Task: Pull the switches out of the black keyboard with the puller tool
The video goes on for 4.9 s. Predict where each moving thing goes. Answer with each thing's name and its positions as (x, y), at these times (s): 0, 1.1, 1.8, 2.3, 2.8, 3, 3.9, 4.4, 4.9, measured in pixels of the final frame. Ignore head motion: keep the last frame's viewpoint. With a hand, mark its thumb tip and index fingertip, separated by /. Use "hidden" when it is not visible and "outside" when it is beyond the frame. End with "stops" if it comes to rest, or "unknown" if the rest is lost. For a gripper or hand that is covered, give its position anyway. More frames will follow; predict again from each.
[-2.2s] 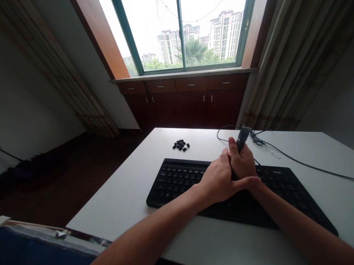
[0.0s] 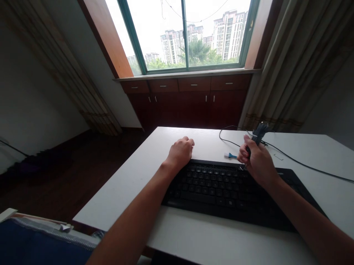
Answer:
dark gray puller tool: (256, 138) (238, 142) (238, 141) (241, 142) (260, 140) (260, 139) (262, 142) (256, 145) (250, 143)
left hand: (192, 146)/(194, 147) (228, 168)/(229, 166) stops
right hand: (243, 135)/(248, 149) (230, 145)/(231, 147) (233, 143)/(232, 146) (228, 150)/(234, 150) (243, 136)/(244, 148) (250, 132)/(249, 144) (248, 132)/(252, 150) (241, 137)/(248, 153) (238, 139)/(242, 152)

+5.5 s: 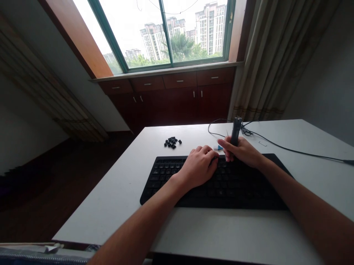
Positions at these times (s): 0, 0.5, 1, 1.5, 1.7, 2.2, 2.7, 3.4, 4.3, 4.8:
dark gray puller tool: (235, 135) (243, 131) (249, 122) (255, 132) (252, 133) (238, 134) (230, 135) (246, 132) (247, 131) (236, 133)
left hand: (218, 161)/(219, 158) (220, 159)/(222, 154) (233, 162)/(232, 157) (229, 163)/(230, 160) (230, 164)/(233, 160) (229, 165)/(233, 161) (230, 165)/(232, 161) (259, 146)/(242, 141) (229, 144)/(231, 153) (228, 158)/(235, 156)
right hand: (219, 141)/(228, 151) (229, 129)/(235, 145) (234, 122)/(235, 129) (243, 125)/(245, 143) (239, 127)/(241, 144) (227, 133)/(232, 149) (219, 139)/(225, 147) (232, 132)/(236, 145) (234, 129)/(239, 145) (223, 135)/(230, 149)

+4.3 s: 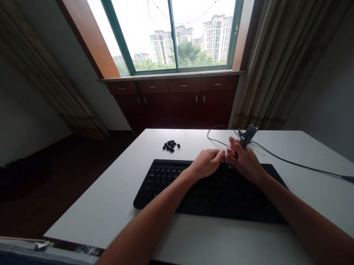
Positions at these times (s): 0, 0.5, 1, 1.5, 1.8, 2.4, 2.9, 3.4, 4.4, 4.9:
dark gray puller tool: (244, 141) (233, 142) (251, 137) (237, 142) (235, 141) (229, 141) (238, 142) (231, 144) (237, 142) (239, 142)
left hand: (226, 152)/(228, 161) (224, 166)/(232, 164) (225, 166)/(230, 163) (223, 165)/(229, 165) (223, 165)/(229, 166) (218, 163)/(225, 161) (255, 167)/(235, 145) (258, 182)/(236, 152) (255, 186)/(237, 149) (254, 185)/(237, 154)
right hand: (231, 138)/(236, 153) (221, 143)/(227, 157) (238, 132)/(243, 148) (224, 140)/(231, 152) (223, 141)/(229, 153) (219, 145)/(226, 156) (225, 142)/(230, 153) (220, 147)/(224, 155) (224, 143)/(231, 154) (226, 144)/(233, 155)

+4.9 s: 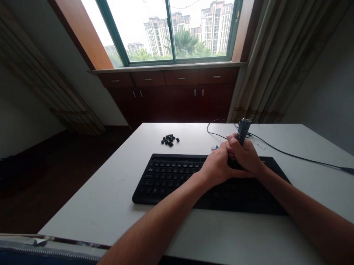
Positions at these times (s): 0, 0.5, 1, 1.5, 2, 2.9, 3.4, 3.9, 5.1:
dark gray puller tool: (241, 135) (244, 132) (259, 130) (255, 131) (259, 134) (247, 140) (240, 140) (235, 143) (237, 137)
left hand: (256, 178)/(238, 147) (253, 177)/(234, 152) (236, 162)/(239, 158) (203, 143)/(205, 142) (178, 140)/(182, 139) (229, 154)/(232, 150) (231, 162)/(230, 142) (228, 154)/(227, 145) (223, 139)/(218, 134)
right hand: (227, 137)/(234, 149) (227, 135)/(236, 148) (243, 127)/(248, 142) (236, 133)/(243, 141) (247, 127)/(242, 140) (235, 134)/(225, 141) (235, 133)/(221, 138) (231, 140)/(216, 139) (233, 135)/(239, 124)

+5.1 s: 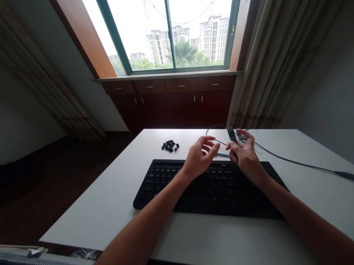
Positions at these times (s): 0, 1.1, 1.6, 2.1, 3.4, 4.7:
dark gray puller tool: (234, 143) (239, 148) (234, 159) (234, 149) (244, 151) (232, 150)
left hand: (220, 145)/(216, 139) (217, 144)/(222, 152) (220, 146)/(223, 153) (230, 151)/(228, 149) (249, 171)/(235, 161) (243, 159)/(230, 154)
right hand: (230, 141)/(236, 130) (235, 140)/(235, 137) (232, 143)/(237, 151) (223, 140)/(226, 152) (237, 139)/(240, 154) (215, 148)/(217, 151)

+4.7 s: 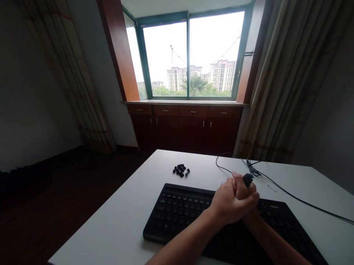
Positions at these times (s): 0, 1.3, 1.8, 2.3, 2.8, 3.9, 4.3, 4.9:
dark gray puller tool: (247, 183) (265, 183) (260, 182) (256, 184) (256, 183) (232, 193) (239, 188) (246, 187)
black keyboard: (228, 230) (228, 230) (228, 230) (228, 230) (228, 230) (239, 233) (246, 232) (243, 229)
left hand: (260, 196)/(245, 188) (190, 167)/(191, 166) (194, 169)/(186, 165) (193, 172)/(192, 166) (194, 175)/(196, 174) (175, 174)/(183, 187) (187, 169)/(195, 186) (184, 168)/(193, 188)
right hand: (229, 180)/(231, 183) (250, 170)/(260, 187) (247, 169)/(256, 185) (251, 165)/(246, 179) (250, 165)/(249, 179) (225, 193)/(229, 194) (229, 186)/(238, 190) (245, 171)/(241, 183)

